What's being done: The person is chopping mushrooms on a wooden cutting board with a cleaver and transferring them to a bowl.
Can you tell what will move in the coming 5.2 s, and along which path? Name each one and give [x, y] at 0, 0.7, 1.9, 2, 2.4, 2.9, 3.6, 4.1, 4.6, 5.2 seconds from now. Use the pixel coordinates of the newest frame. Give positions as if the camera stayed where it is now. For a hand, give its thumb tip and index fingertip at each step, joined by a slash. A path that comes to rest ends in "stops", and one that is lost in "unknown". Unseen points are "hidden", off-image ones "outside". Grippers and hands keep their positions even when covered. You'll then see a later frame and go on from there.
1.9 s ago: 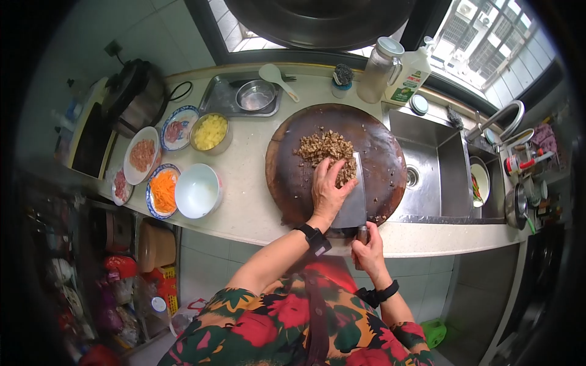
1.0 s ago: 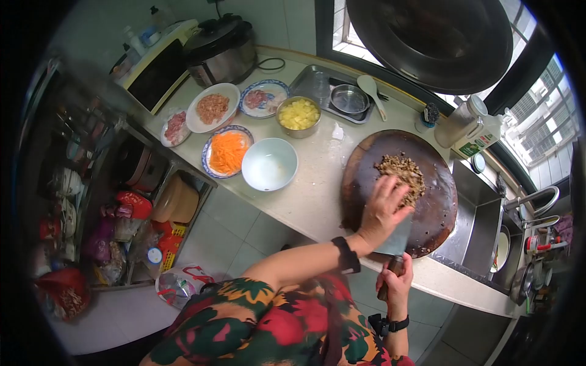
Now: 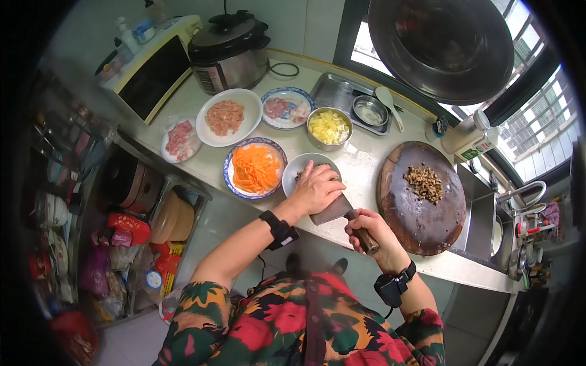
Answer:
steel cleaver with wooden handle: [333, 208] [406, 200] [442, 218] [436, 217] [354, 206] [341, 205] [457, 222] [457, 230] [452, 240] [460, 199]
chopped brown mushrooms: [304, 178] [346, 184] [346, 184] [346, 184] [321, 188] [310, 184] stops
left hand: [337, 191]/[341, 184] [331, 168]/[324, 170] [451, 198]/[450, 185] [444, 196]/[442, 182] [341, 173]/[333, 164] [338, 176]/[337, 165] [391, 177]/[392, 172] [410, 192]/[412, 189] [409, 196]/[410, 193] [411, 169]/[411, 166]
right hand: [353, 222]/[353, 218] [425, 249]/[423, 229] [434, 254]/[440, 239] [429, 256]/[435, 239] [368, 237]/[365, 225] [358, 230]/[357, 220] [450, 261]/[456, 248] [455, 264]/[456, 253] [448, 275]/[450, 262] [457, 226]/[459, 219]

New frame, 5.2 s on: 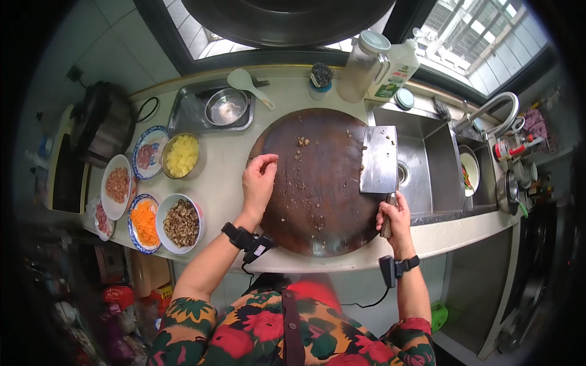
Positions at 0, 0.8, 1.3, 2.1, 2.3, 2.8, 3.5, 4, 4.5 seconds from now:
steel cleaver with wooden handle: [379, 162] [308, 164] [351, 193] [301, 215] [257, 215] [190, 230] [186, 232] [166, 245] [203, 246]
left hand: [274, 163]/[276, 157] [257, 151]/[260, 144] [278, 180]/[283, 175] [285, 200]/[287, 190] [226, 201]/[228, 191] [169, 208]/[168, 207] [163, 212]/[163, 212] [202, 223]/[198, 221] [175, 205]/[173, 203]
right hand: [383, 203]/[388, 188] [352, 182]/[344, 164] [380, 231]/[378, 210] [305, 260]/[312, 240] [272, 264]/[277, 239] [217, 273]/[220, 244] [239, 281]/[215, 262] [221, 278]/[202, 265] [256, 283]/[228, 273]

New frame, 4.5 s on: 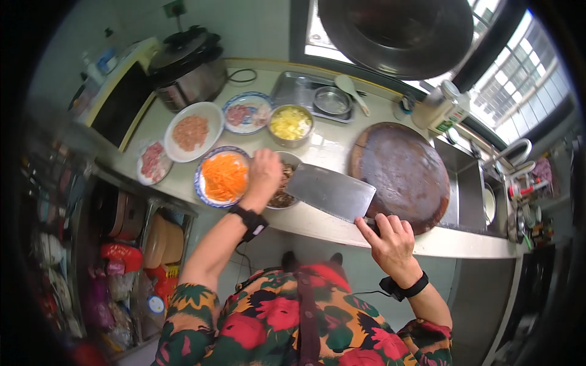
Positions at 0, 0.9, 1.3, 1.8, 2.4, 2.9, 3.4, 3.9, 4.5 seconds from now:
steel cleaver with wooden handle: [333, 194] [440, 176] [427, 176] [432, 181] [342, 184] [312, 178] [308, 174] [309, 182] [308, 180]
left hand: [278, 163]/[276, 160] [363, 155]/[365, 156] [390, 157]/[389, 162] [330, 141]/[327, 143] [240, 170]/[258, 159] [227, 178]/[256, 158] [234, 170]/[266, 163] [229, 185]/[246, 170] [293, 181]/[289, 163]
right hand: [377, 233]/[361, 218] [448, 210]/[453, 195] [443, 211]/[447, 194] [444, 211]/[443, 202] [392, 212]/[379, 195] [363, 200]/[350, 184] [354, 192]/[341, 178] [365, 206]/[349, 190] [360, 198]/[344, 184]

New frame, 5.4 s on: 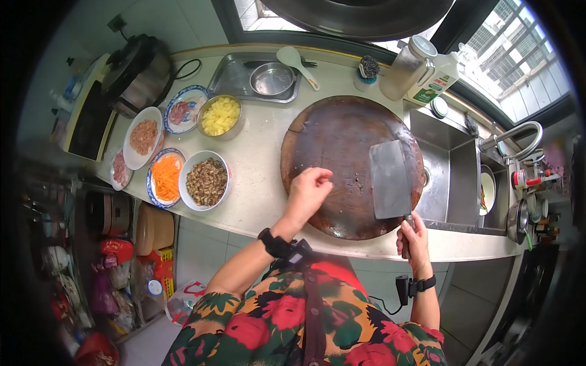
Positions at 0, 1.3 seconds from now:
steel cleaver with wooden handle: [391, 181] [379, 196]
left hand: [329, 183]/[330, 173] [354, 175]/[353, 174]
right hand: [403, 221]/[404, 210] [392, 237]/[391, 227]

